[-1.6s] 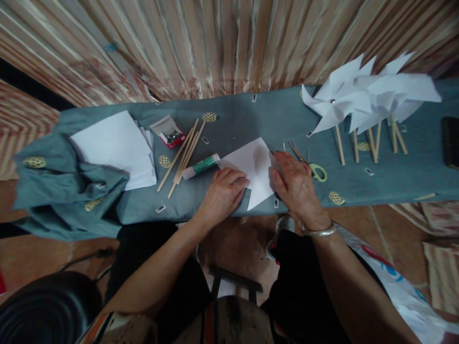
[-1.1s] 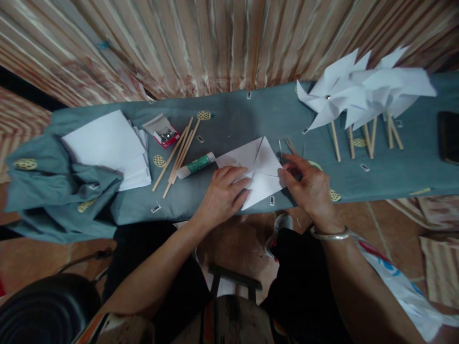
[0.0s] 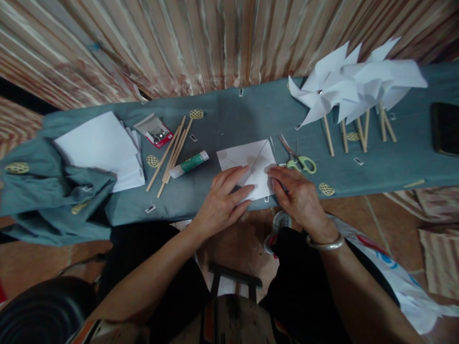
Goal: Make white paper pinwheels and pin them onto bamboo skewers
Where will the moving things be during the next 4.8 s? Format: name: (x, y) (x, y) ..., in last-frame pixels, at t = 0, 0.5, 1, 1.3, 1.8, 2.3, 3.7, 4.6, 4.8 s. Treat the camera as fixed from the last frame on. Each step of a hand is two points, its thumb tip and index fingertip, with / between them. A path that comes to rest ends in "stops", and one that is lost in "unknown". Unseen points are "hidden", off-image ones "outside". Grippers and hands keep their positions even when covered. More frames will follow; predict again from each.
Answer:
white paper square with diagonal cuts: (250, 169) (249, 171) (248, 171) (246, 171) (241, 168) (244, 170) stops
green and white glue stick: (189, 164) (189, 164) (191, 164) (191, 165) (241, 177) (269, 162) (257, 164) (266, 158) (265, 157)
left hand: (249, 202)/(255, 192) (220, 183)/(231, 182) (198, 173)/(200, 161) (187, 173)/(186, 163) (235, 195)/(237, 179) (229, 180)/(235, 171) (232, 182)/(238, 180) stops
right hand: (275, 181)/(264, 173) (272, 179)/(262, 171) (271, 176)/(260, 169) (266, 175)/(256, 168) (239, 180)/(239, 183) (259, 168)/(261, 167) (248, 173)/(253, 167) (255, 166)/(260, 163) (254, 165)/(258, 161)

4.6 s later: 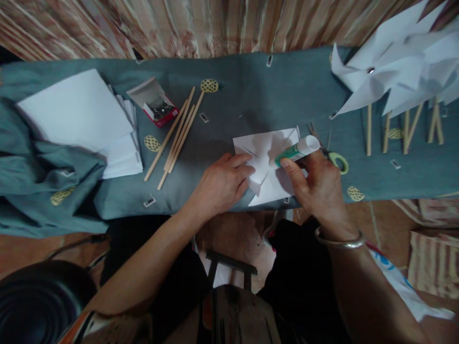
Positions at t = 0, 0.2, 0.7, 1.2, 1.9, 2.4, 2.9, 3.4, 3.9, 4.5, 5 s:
green and white glue stick: (296, 152) (295, 150) (288, 153) (313, 151) (278, 164) (274, 167) (237, 160) (216, 158) (216, 153) stops
left hand: (248, 178)/(252, 175) (248, 178)/(252, 176) (249, 178)/(252, 176) (246, 177)/(259, 162) (256, 184)/(257, 151) (256, 185)/(262, 161) (232, 174)/(230, 161) (227, 181)/(234, 165) (254, 177)/(256, 174) (257, 173)/(258, 170) (256, 171)/(257, 170)
right hand: (282, 161)/(285, 156) (281, 159)/(283, 154) (277, 163)/(280, 161) (312, 154)/(300, 159) (283, 166)/(278, 163) (279, 169)/(274, 172) (274, 173)/(270, 165) (287, 190)/(280, 176) (291, 184)/(283, 174) (288, 185)/(276, 174) (287, 187)/(273, 175)

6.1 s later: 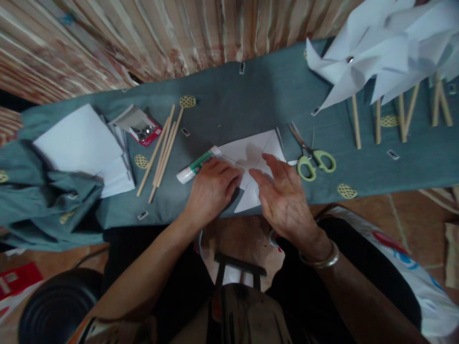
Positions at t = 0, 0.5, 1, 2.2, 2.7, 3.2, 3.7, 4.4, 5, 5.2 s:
white paper square with diagonal cuts: (253, 166) (252, 164) (253, 169) (253, 176) (251, 181) (251, 183) (253, 178) (245, 173) (244, 169) (243, 169)
green and white glue stick: (198, 164) (198, 164) (198, 164) (198, 164) (199, 163) (179, 162) stops
left hand: (239, 178)/(239, 178) (241, 179)/(245, 178) (243, 184)/(246, 181) (244, 213)/(246, 209) (199, 180)/(200, 156) (208, 195)/(203, 172) (249, 207)/(251, 202) (238, 206)/(241, 200) (239, 205)/(248, 197) (238, 202)/(247, 195)
right hand: (263, 187)/(248, 173) (260, 185)/(244, 173) (284, 180)/(271, 161) (293, 201)/(281, 183) (288, 205)/(278, 187) (288, 205)/(276, 187) (299, 206)/(283, 187) (260, 206)/(253, 197) (253, 188)/(250, 190) (252, 188)/(249, 189)

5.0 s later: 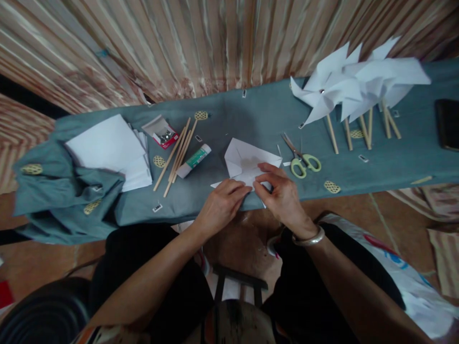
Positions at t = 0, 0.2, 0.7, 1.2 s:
right hand: (256, 182)/(253, 184) (255, 182)/(253, 184) (257, 182)/(253, 182) (258, 184)/(243, 175)

